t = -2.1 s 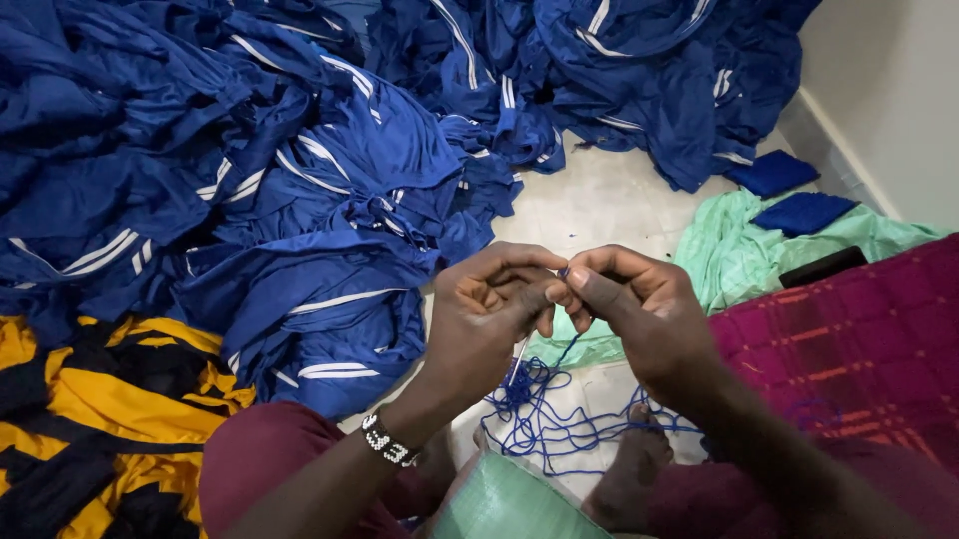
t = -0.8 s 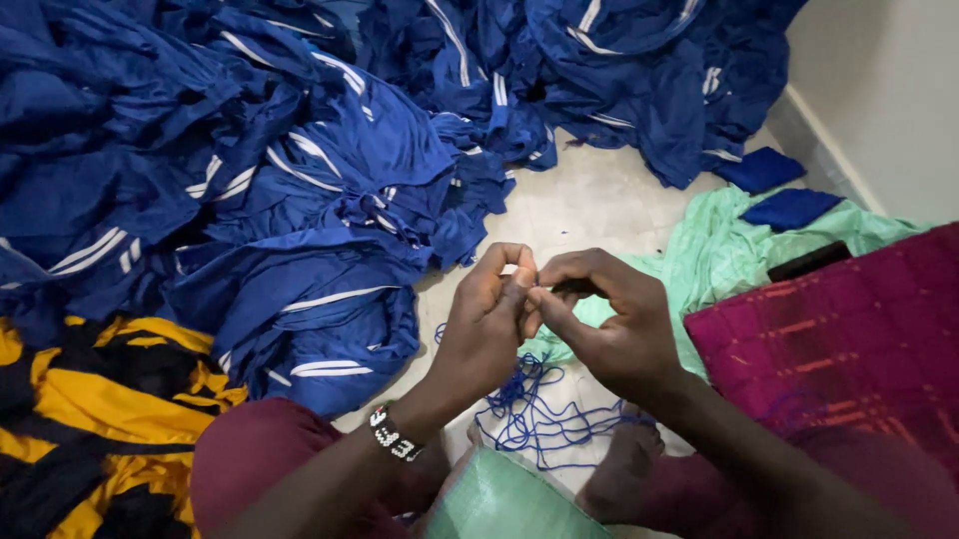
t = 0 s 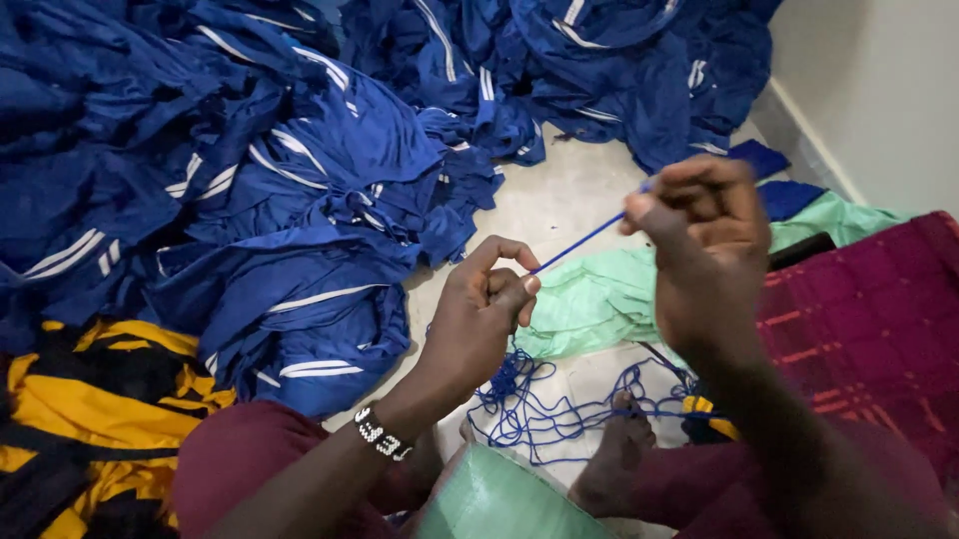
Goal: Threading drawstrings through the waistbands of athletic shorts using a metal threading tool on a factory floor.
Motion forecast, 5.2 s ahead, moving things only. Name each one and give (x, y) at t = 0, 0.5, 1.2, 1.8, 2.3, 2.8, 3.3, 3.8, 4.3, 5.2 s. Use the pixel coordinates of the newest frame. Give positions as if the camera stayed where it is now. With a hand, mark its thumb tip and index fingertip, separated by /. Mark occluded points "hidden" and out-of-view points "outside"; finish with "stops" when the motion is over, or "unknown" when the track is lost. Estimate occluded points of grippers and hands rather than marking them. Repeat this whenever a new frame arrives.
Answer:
blue shorts with white stripes: (292, 293) (292, 293) (292, 293) (306, 275) (309, 254) (99, 139) hidden (562, 336) (607, 335) (555, 251)
blue drawstring cord: (521, 386) (499, 404) (451, 385) (459, 335) (488, 346) (508, 403) (542, 432) (529, 419) (533, 415) (507, 407)
metal threading tool: hidden (501, 298) (508, 311) (529, 254) (548, 202) (643, 134) hidden hidden hidden (687, 99)
left hand: (529, 278)/(539, 271) (521, 304)/(532, 300) (447, 251)/(444, 269) (325, 226)/(316, 216) (294, 172)/(285, 170) outside (707, 385)/(705, 349) unknown
right hand: (636, 197)/(669, 174) (544, 277)/(532, 245) (541, 280)/(539, 312) (587, 255)/(583, 284) (605, 192)/(599, 227) (712, 139)/(702, 178) (578, 230)/(562, 223) (575, 257)/(590, 239) (598, 236)/(620, 221) (619, 217)/(659, 158)

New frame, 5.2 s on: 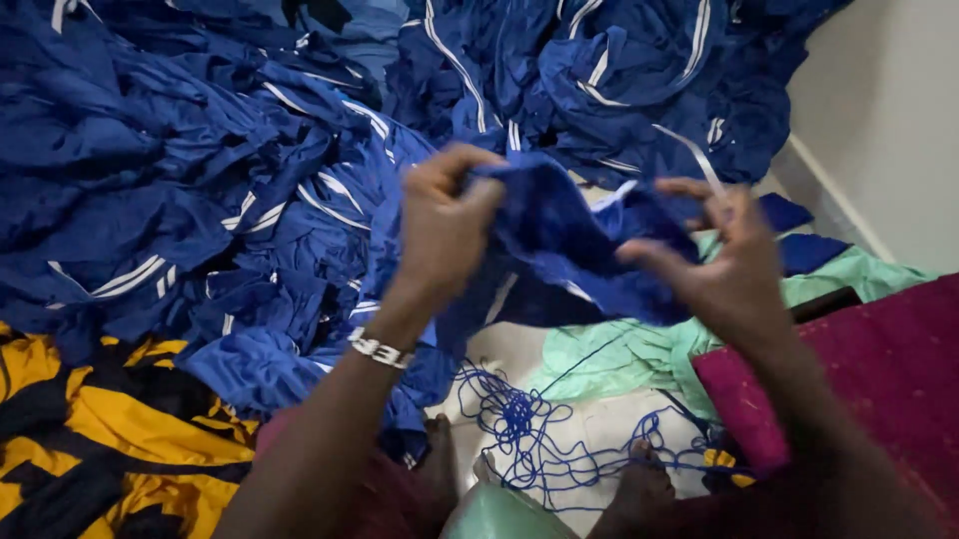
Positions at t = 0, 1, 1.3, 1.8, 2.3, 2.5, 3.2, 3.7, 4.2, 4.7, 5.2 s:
blue shorts with white stripes: (554, 255) (609, 273) (604, 372) (629, 331) (635, 290) (692, 304) (657, 337) (609, 393) (571, 336) (511, 361) (504, 354)
blue drawstring cord: (524, 422) (542, 440) (663, 426) (565, 424) (516, 423) (532, 434) (556, 467) (637, 508) (533, 455) (633, 404) (615, 403)
metal threading tool: (692, 153) (672, 154) (665, 154) hidden hidden hidden (770, 88) (693, 131) (664, 169) (610, 204) (578, 272)
left hand: (491, 191)/(506, 176) (450, 251)/(480, 222) (598, 331)/(599, 229) (425, 343)/(438, 298) (557, 262)/(571, 229) (567, 310)/(574, 286) (480, 362)/(471, 323) (543, 296)/(557, 254) (501, 269)/(487, 266) (528, 313)/(560, 287) (519, 311)/(554, 252)
right hand: (631, 252)/(669, 202) (813, 153)/(839, 169) (666, 224)/(709, 237) unknown

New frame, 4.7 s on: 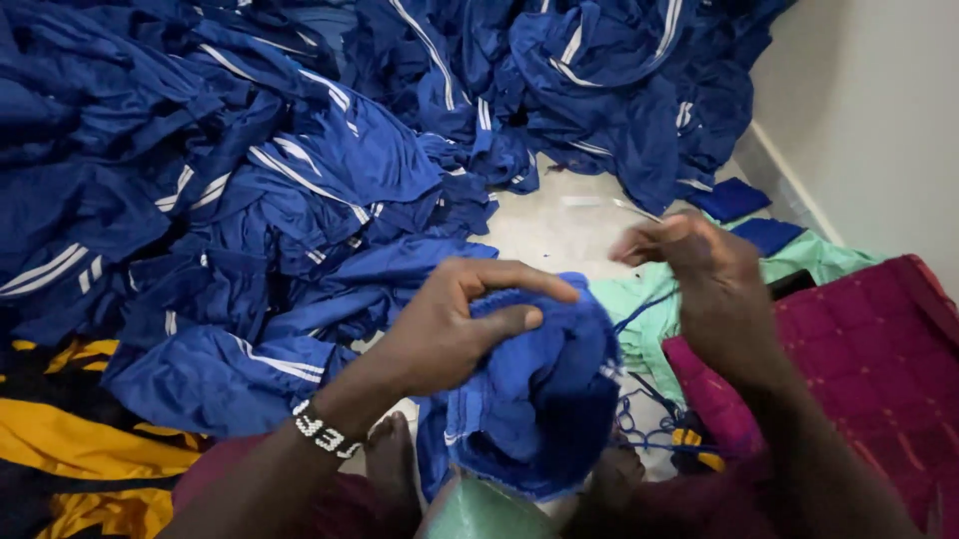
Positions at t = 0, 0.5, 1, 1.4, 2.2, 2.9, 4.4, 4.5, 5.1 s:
blue shorts with white stripes: (532, 389) (524, 379) (525, 400) (522, 417) (542, 345) (561, 332) (529, 363) (537, 370) (521, 389)
blue drawstring cord: (647, 419) (629, 419) (626, 428) (634, 438) (549, 480) (554, 471) (554, 482) (553, 495) (531, 491)
metal threading tool: (617, 205) (584, 278) (570, 308) hidden hidden hidden hidden hidden hidden
left hand: (535, 326)/(570, 297) (524, 324)/(559, 257) (533, 382)/(580, 277) (536, 357)/(581, 298) (468, 291)/(522, 253) (464, 266)/(507, 227) (519, 295)/(514, 294) (511, 306)/(504, 296) (530, 294)/(526, 283)
right hand: (664, 231)/(645, 260) (637, 282)/(645, 336) (582, 310)/(607, 313) (557, 322)/(552, 267) (619, 246)/(631, 259) (599, 231)/(611, 211) (554, 300)/(572, 297) (565, 291)/(580, 298) (541, 269)/(544, 276)

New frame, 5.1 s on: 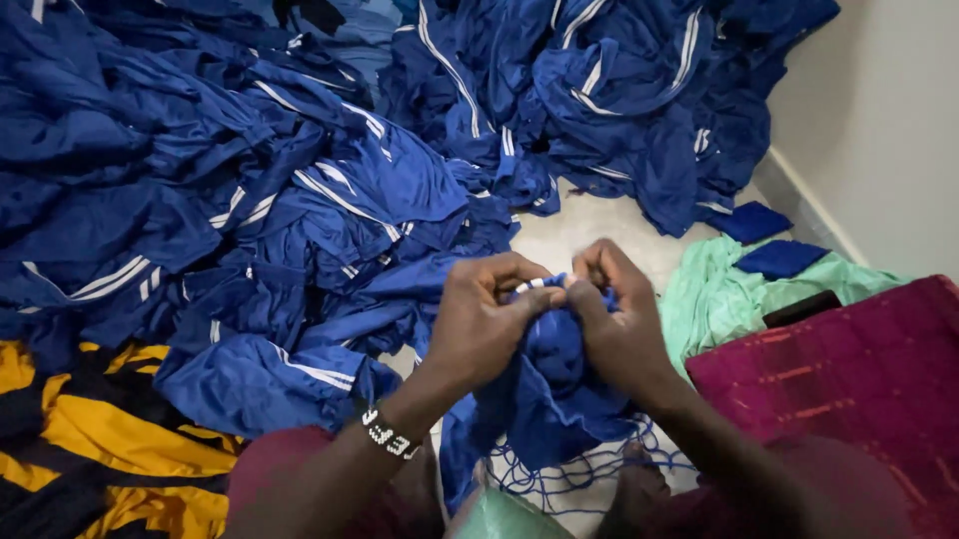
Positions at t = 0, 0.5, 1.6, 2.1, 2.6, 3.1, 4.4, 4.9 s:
blue shorts with white stripes: (547, 382) (569, 349) (558, 391) (563, 372) (558, 368) (556, 390) (561, 378) (572, 367)
blue drawstring cord: (554, 476) (568, 475) (582, 489) (567, 472) (573, 463) (632, 462) (579, 481) (561, 472)
left hand: (557, 295)/(554, 285) (499, 295)/(540, 262) (562, 305)/(567, 306) (566, 281)/(531, 343) (576, 307)/(572, 335) (565, 319)/(565, 295) (555, 309)/(557, 307) (560, 306)/(558, 306)
right hand: (568, 273)/(570, 280) (610, 256)/(618, 249) (574, 279)/(583, 292) (617, 261)/(619, 297) (596, 322)/(601, 263) (544, 321)/(544, 283) (566, 290)/(571, 266) (584, 278)/(597, 281)

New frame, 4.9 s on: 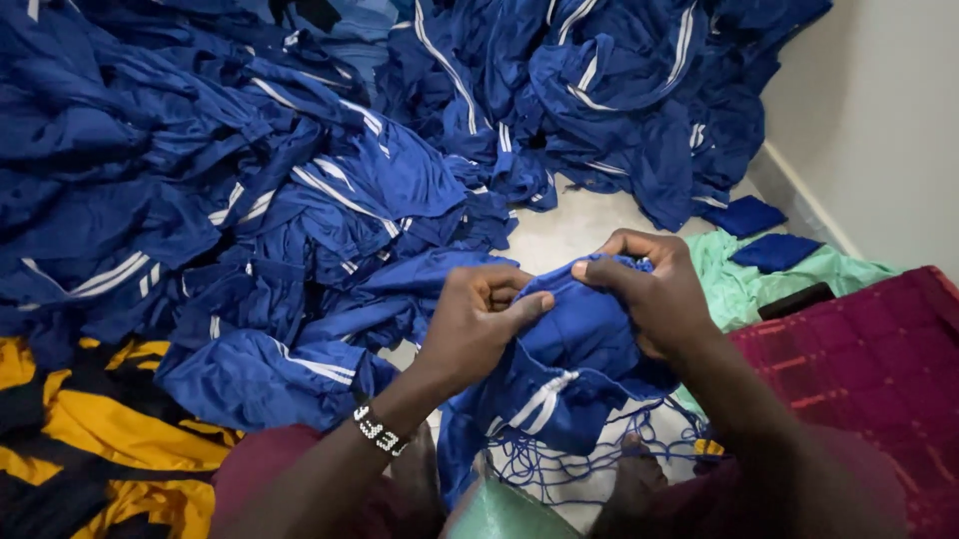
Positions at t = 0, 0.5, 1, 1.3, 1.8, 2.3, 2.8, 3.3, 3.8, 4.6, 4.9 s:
blue shorts with white stripes: (566, 359) (572, 360) (567, 394) (578, 365) (558, 373) (547, 380) (539, 401) (561, 365) (548, 361) (571, 380) (591, 353)
blue drawstring cord: (557, 464) (563, 467) (568, 477) (564, 477) (602, 470) (600, 461) (604, 464) (575, 470) (611, 455) (632, 451) (630, 453)
left hand: (553, 299)/(552, 299) (550, 297)/(552, 301) (554, 323)/(556, 344) (549, 308)/(544, 349) (550, 311)/(548, 307) (535, 310)/(535, 298) (547, 316)/(541, 307) (533, 317)/(552, 300) (506, 319)/(545, 285) (574, 299)/(555, 338) (554, 300)/(526, 348)
right hand: (578, 271)/(591, 273) (582, 272)/(586, 273) (557, 268)/(549, 293) (644, 262)/(638, 274) (573, 294)/(586, 297) (576, 297)/(574, 293) (528, 316)/(531, 289) (610, 264)/(621, 268) (575, 274)/(585, 255) (613, 258)/(587, 291) (700, 230)/(694, 246)

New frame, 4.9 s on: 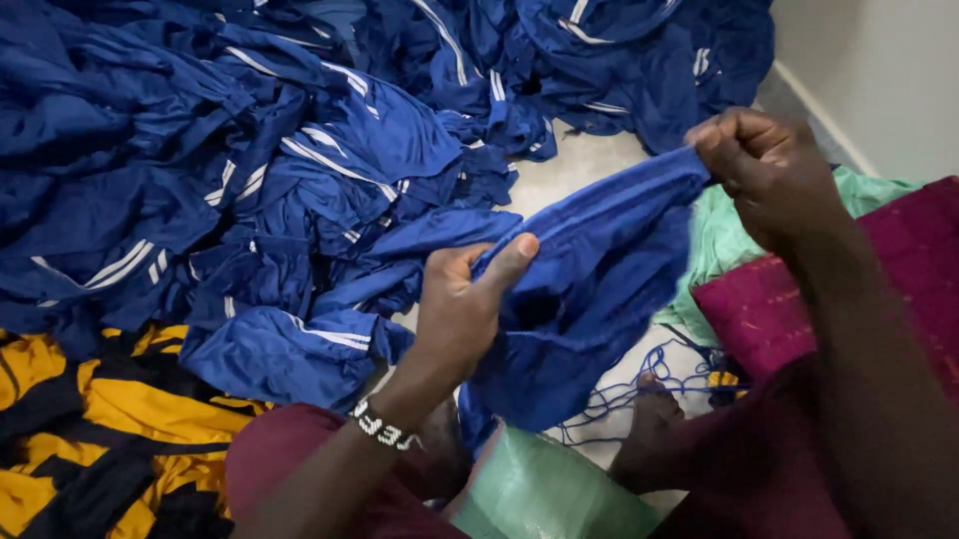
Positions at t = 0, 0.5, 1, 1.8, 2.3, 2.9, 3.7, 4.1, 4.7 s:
blue shorts with white stripes: (577, 299) (571, 329) (504, 342) (534, 303) (548, 322) (552, 312) (558, 321) (563, 364) (586, 293)
blue drawstring cord: (622, 397) (645, 373) (601, 408) (558, 418) (557, 424) (560, 423) (545, 421) (534, 432) (552, 423)
left hand: (531, 248)/(507, 300) (519, 351)/(493, 421) (525, 251)/(526, 240) (454, 266)/(487, 232) (522, 259)/(520, 254) (482, 270)/(499, 232) (531, 257)/(535, 262) (551, 272)/(544, 291) (503, 271)/(522, 290)
right hand: (688, 159)/(683, 177) (671, 184)/(674, 173) (536, 254)/(554, 260) (593, 196)/(608, 201) (554, 241)/(557, 207) (559, 228)/(565, 209) (572, 218)/(574, 227) (530, 206)/(536, 238) (669, 159)/(656, 176)

